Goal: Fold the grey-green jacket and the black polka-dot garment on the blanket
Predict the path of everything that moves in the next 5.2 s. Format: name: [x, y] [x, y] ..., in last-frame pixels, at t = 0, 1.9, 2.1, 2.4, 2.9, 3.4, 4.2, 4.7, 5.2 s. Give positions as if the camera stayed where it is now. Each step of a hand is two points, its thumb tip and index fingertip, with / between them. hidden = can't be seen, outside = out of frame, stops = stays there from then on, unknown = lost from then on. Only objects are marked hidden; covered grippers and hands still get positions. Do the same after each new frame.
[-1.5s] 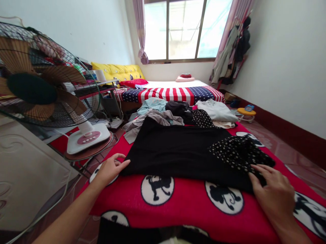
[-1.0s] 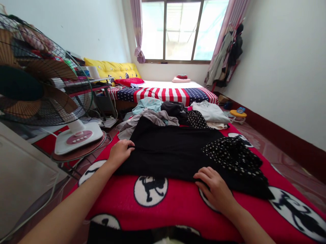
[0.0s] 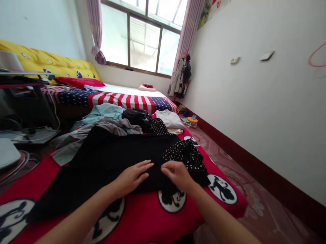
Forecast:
right hand: [163, 169]/[161, 169] [181, 153]/[178, 152] [180, 155]/[178, 154] [177, 156]/[177, 155] [178, 158]/[175, 154] [184, 158]/[181, 156] [185, 171]/[181, 169] [169, 174]/[166, 170] [165, 180]/[163, 176]

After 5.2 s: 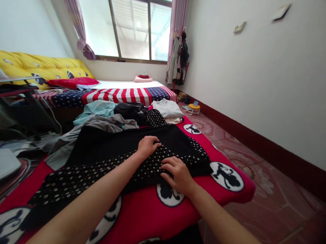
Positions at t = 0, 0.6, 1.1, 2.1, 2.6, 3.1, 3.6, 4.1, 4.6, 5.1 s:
black garment with polka-dot sleeves: [138, 156] [133, 158] [132, 158] [139, 156] [140, 158] [141, 156] [137, 157] [134, 157] [121, 159] [121, 159]
left hand: [161, 145]/[160, 144] [178, 174]/[181, 165] [169, 160]/[173, 162] [125, 162]/[130, 162] [124, 161]/[124, 159] [121, 167]/[123, 156] [77, 175]/[78, 169] [75, 173]/[73, 169] [129, 169]/[133, 155] [137, 185]/[141, 162]
right hand: [162, 174]/[161, 170] [195, 160]/[194, 153] [197, 155]/[195, 156] [165, 170]/[163, 166] [131, 185]/[133, 189] [119, 178]/[120, 162] [119, 179]/[120, 164] [119, 179]/[119, 165] [119, 180]/[119, 163] [140, 182]/[141, 163]

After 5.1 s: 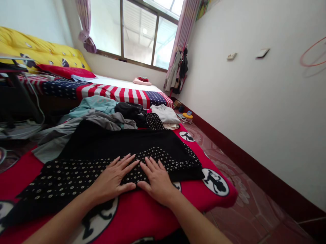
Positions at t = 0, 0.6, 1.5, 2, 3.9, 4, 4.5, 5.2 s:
black garment with polka-dot sleeves: [132, 153] [132, 153] [131, 168] [130, 175] [131, 167] [131, 166] [132, 168] [124, 170]
left hand: [134, 185]/[140, 162] [112, 199]/[128, 178] [15, 227]/[75, 202] [81, 213]/[87, 199] [143, 154]/[143, 143] [143, 153]/[143, 143] [132, 146]/[135, 138] [86, 142]/[88, 138]
right hand: [140, 182]/[141, 164] [194, 176]/[190, 166] [197, 177]/[181, 174] [181, 191]/[175, 170] [146, 118]/[148, 114] [147, 118]/[149, 115] [168, 107]/[172, 106] [177, 115]/[181, 112]

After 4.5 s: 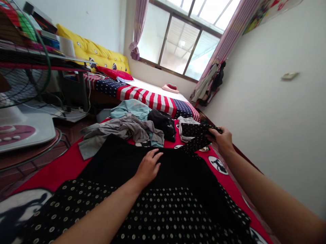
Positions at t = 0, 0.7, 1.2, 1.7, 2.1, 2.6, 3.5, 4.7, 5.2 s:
black garment with polka-dot sleeves: [155, 190] [149, 194] [152, 205] [152, 212] [153, 208] [154, 202] [158, 201] [153, 204] [162, 209]
left hand: [159, 163]/[164, 154] [119, 146]/[121, 141] [111, 150]/[110, 146] [92, 170]/[98, 172] [130, 175]/[131, 172] [145, 172]/[147, 168] [153, 171]/[157, 165] [209, 200]/[206, 188] [130, 161]/[134, 158]
right hand: [208, 129]/[212, 128] [216, 140]/[221, 137] [238, 156]/[239, 151] [233, 188]/[232, 178] [235, 187]/[227, 185] [209, 172]/[203, 160] [207, 175]/[210, 179] [209, 173]/[207, 171] [205, 176]/[202, 175]

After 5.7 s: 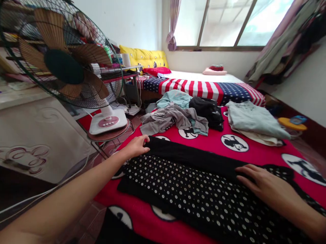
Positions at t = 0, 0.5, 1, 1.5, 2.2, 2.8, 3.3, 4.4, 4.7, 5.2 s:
black garment with polka-dot sleeves: [204, 186] [200, 186] [200, 188] [202, 190] [198, 188] [196, 186] [191, 181] stops
left hand: [150, 150]/[150, 143] [181, 165]/[183, 160] [194, 183]/[198, 180] [192, 185]/[195, 182] [195, 182]/[211, 163] [203, 174]/[208, 179] [178, 141]/[175, 146] [160, 139]/[157, 139] [161, 142]/[157, 136] [157, 143]/[158, 134]
right hand: [239, 177]/[236, 172] outside outside outside outside/[311, 199] [309, 207]/[287, 195] [278, 181]/[273, 183] [275, 172]/[270, 174] [271, 174]/[271, 175] [302, 196]/[284, 176]

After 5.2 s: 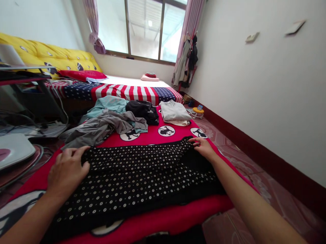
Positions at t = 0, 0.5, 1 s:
left hand: [89, 158]/[89, 147] [131, 151]/[131, 143] [133, 156]/[133, 145]
right hand: [196, 148]/[189, 141] [194, 141]/[188, 142] [190, 140]/[187, 138]

